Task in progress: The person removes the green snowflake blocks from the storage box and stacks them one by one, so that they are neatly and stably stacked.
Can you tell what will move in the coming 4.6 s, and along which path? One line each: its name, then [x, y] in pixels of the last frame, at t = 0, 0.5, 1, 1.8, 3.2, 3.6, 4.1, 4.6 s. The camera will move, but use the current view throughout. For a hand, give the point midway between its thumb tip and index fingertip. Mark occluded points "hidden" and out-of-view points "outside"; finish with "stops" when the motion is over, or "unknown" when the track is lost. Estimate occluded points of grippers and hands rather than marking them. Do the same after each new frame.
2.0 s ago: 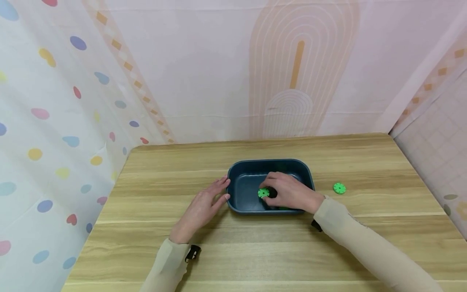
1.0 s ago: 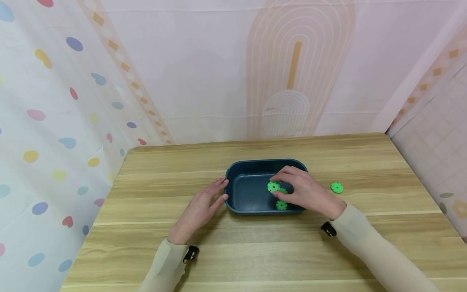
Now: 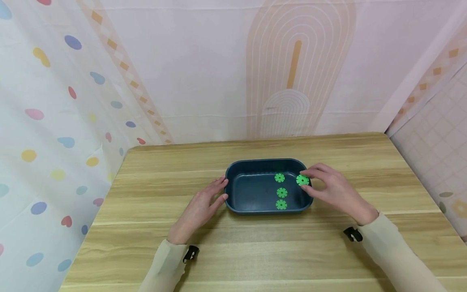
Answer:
green snowflake block: [303, 180] [314, 179] [328, 178] [339, 183] stops
right hand: [290, 181] [303, 180] [316, 180] [327, 183] [325, 186] stops

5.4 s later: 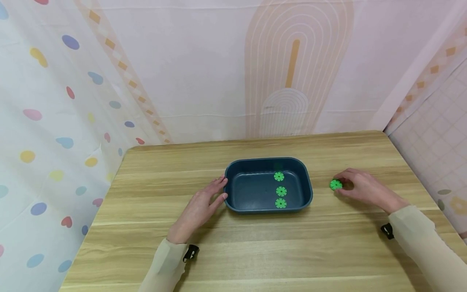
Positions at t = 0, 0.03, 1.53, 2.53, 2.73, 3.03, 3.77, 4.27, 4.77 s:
green snowflake block: [279, 176] [279, 176] [279, 176] [279, 176] [279, 176] [278, 177] [271, 182] stops
right hand: [323, 185] [323, 185] [289, 177] [262, 179] [261, 178] [260, 179] stops

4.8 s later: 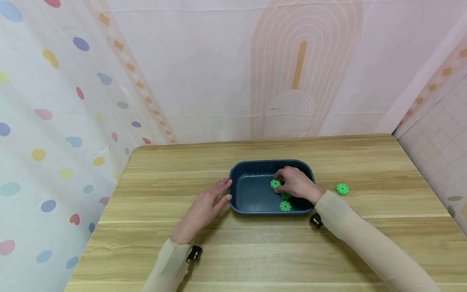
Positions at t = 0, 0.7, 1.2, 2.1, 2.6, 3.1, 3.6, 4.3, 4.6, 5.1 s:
green snowflake block: [275, 184] [274, 185] [274, 188] [273, 188] [273, 187] [273, 185] [278, 183] [287, 183] [291, 182] [301, 180]
right hand: [263, 184] [262, 185] [262, 187] [261, 187] [260, 187] [260, 185] [265, 184] [274, 184] [279, 183] [288, 181]

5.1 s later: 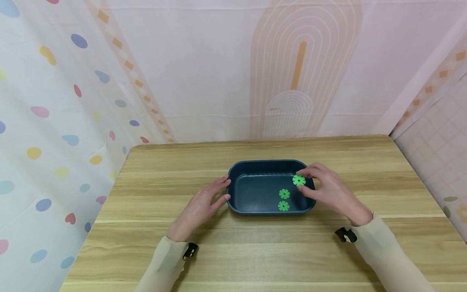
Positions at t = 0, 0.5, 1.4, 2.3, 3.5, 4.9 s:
green snowflake block: [299, 180] [311, 178] [335, 179] [342, 184] stops
right hand: [287, 181] [298, 180] [321, 180] [329, 184] [329, 187] [327, 188]

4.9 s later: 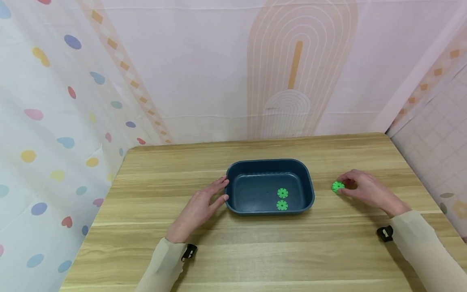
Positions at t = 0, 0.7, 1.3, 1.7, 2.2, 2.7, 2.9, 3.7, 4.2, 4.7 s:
green snowflake block: [282, 193] [282, 193] [282, 193] [282, 193] [282, 193] [282, 193] [282, 193] [280, 193] [271, 192] [271, 192]
right hand: [325, 187] [326, 185] [321, 181] [309, 182] [288, 188] [274, 192] [270, 193] [263, 196] [257, 193] [258, 191]

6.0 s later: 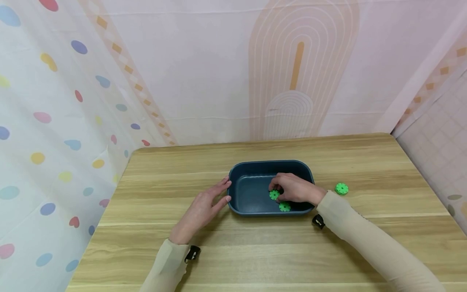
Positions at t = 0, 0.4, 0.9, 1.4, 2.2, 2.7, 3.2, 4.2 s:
green snowflake block: [274, 195] [274, 195] [273, 194] [272, 193] [276, 189] [283, 186] [294, 184] [319, 180]
right hand: [262, 196] [261, 196] [260, 195] [260, 193] [264, 190] [270, 188] [281, 186] [306, 181]

